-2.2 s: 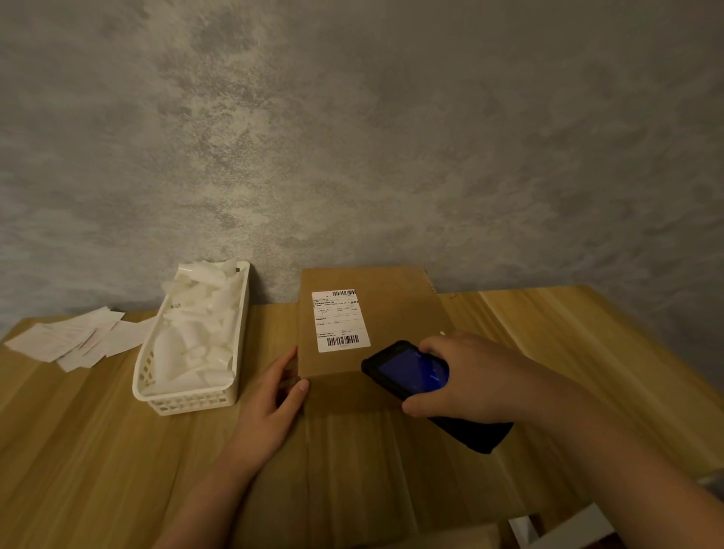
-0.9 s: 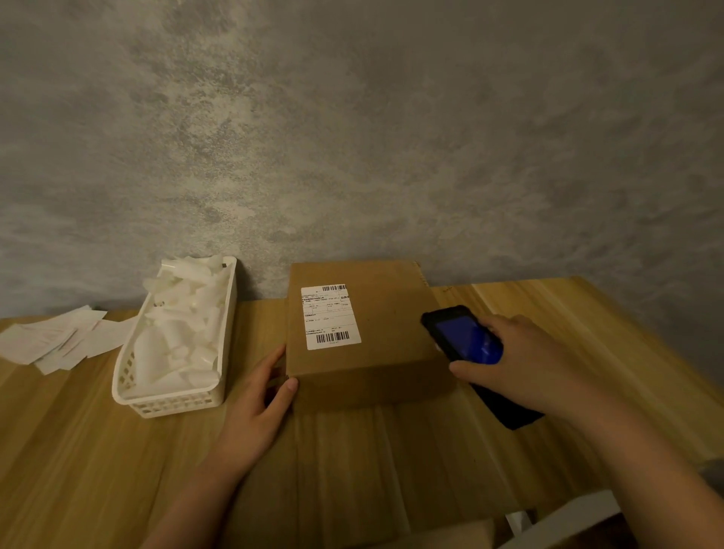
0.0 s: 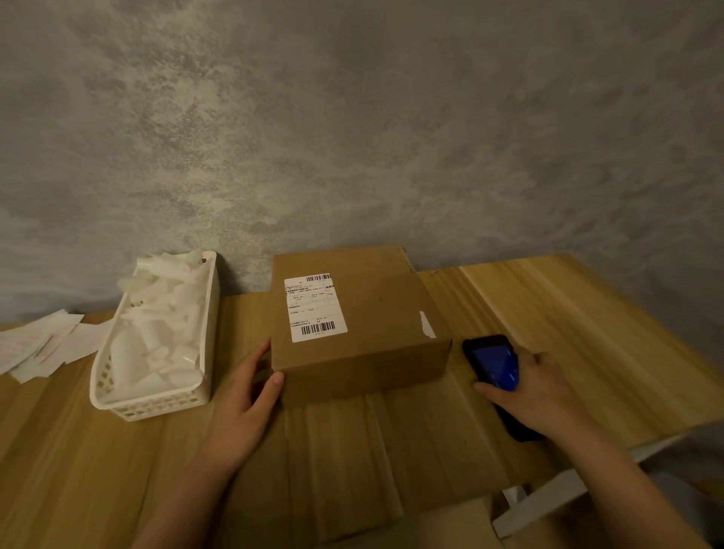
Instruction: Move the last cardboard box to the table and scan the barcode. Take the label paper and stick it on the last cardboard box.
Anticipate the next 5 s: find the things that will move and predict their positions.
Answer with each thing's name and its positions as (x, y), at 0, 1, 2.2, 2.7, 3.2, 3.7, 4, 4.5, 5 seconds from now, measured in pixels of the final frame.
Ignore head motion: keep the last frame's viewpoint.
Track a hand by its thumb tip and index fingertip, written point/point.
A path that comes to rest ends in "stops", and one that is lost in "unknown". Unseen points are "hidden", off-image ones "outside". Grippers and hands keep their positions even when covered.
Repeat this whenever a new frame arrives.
white label with red print: hidden hidden (90, 335) (39, 334) (203, 330) (272, 379) (296, 346) (324, 327) (320, 322)
left hand: (281, 368)/(269, 334) (53, 361)/(58, 349) (91, 337)/(82, 347) (33, 329)/(41, 322) (170, 307)/(187, 307) (273, 344)/(270, 322) (235, 326)/(254, 334) (275, 358)/(285, 359) (276, 353)/(285, 355)
right hand: (471, 383)/(506, 351) (223, 327)/(219, 320) (228, 329)/(223, 335) (230, 317)/(218, 318) (256, 321)/(248, 325) (295, 341)/(294, 345) (328, 336)/(326, 330) (354, 329)/(355, 321) (350, 324)/(349, 316)

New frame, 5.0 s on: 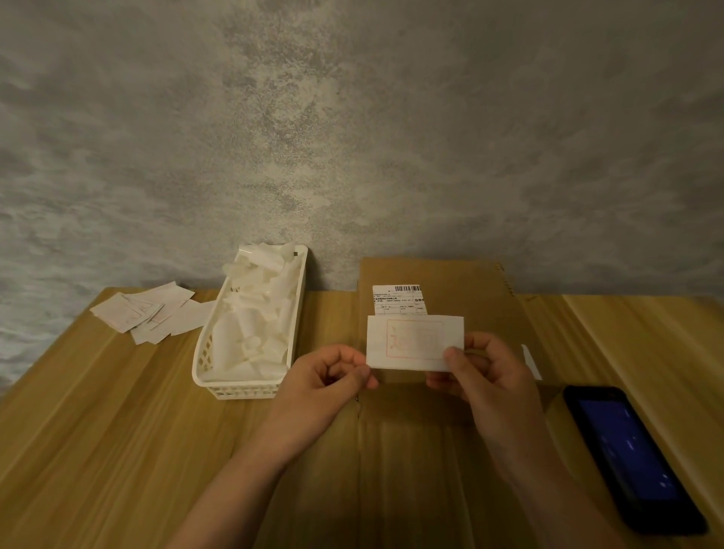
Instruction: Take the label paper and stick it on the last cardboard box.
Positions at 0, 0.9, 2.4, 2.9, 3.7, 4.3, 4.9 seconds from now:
white label with red print: (415, 342) (399, 340) (398, 345) (397, 344) (390, 338) (396, 348) (401, 309)
left hand: (366, 366)/(374, 371) (390, 366)/(399, 359) (408, 370)/(415, 370) (409, 373)/(412, 373) (398, 373)/(403, 373) (385, 366)/(391, 364) (230, 309)/(238, 321)
right hand: (449, 351)/(448, 341) (405, 370)/(405, 360) (419, 370)/(416, 361) (418, 367)/(416, 364) (407, 368)/(404, 366) (410, 348)/(404, 353) (448, 306)/(435, 317)

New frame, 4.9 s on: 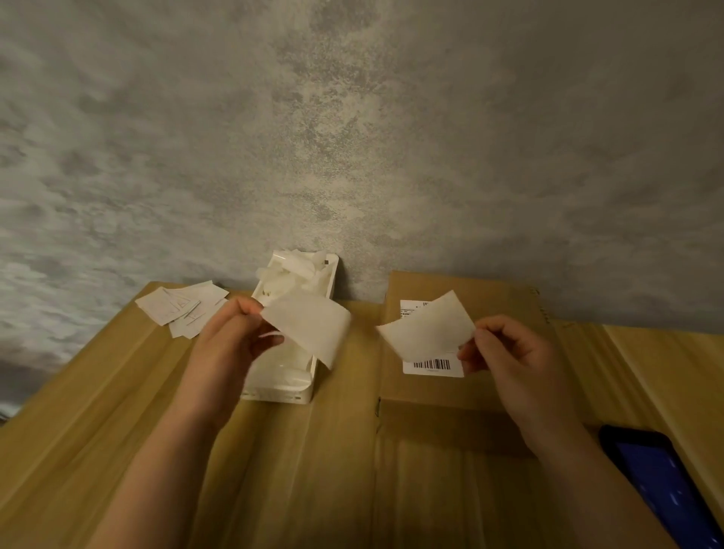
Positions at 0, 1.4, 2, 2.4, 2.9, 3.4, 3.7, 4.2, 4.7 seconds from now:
white label with red print: (429, 328) (459, 349) (450, 337) (465, 330) (503, 345) (523, 338) (520, 338) (513, 345) (514, 346)
left hand: (262, 315)/(268, 327) (308, 354)/(303, 342) (271, 273)/(271, 263) (312, 277)/(322, 270) (479, 347)/(468, 360) (489, 328)/(491, 343) (491, 325)/(486, 334) (494, 332)/(480, 337) (496, 338)/(494, 321)
right hand: (478, 330)/(463, 339) (479, 351)/(468, 359) (471, 337)/(460, 347) (487, 333)/(476, 343) (481, 381)/(474, 374) (567, 343)/(562, 356) (560, 339)/(562, 355) (547, 344)/(557, 359) (551, 346)/(544, 334)

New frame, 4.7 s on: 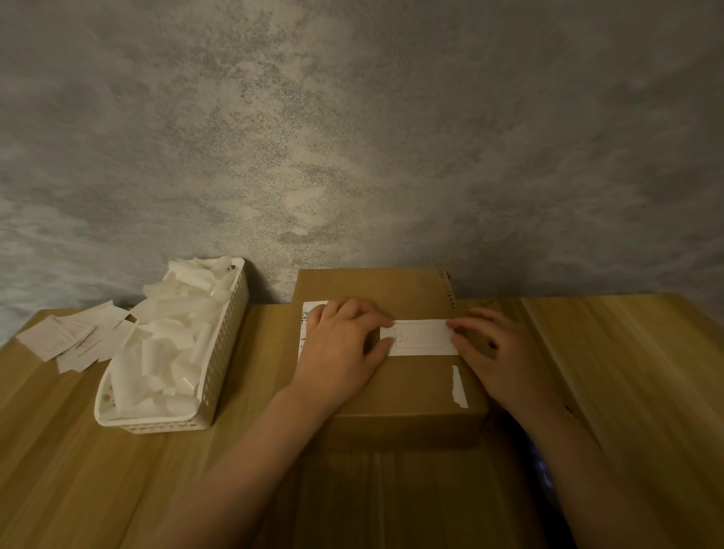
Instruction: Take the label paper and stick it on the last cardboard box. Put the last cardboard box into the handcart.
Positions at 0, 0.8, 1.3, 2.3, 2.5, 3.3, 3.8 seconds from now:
brown cardboard box: (388, 362) (377, 357) (355, 387) outside outside outside outside
white label with red print: (419, 337) (419, 337) (418, 376) outside outside outside outside
left hand: (393, 334)/(394, 315) (274, 348)/(281, 338) (215, 422)/(239, 404) unknown
right hand: (452, 335)/(447, 322) (478, 361)/(456, 359) (503, 387)/(482, 379) outside outside outside outside

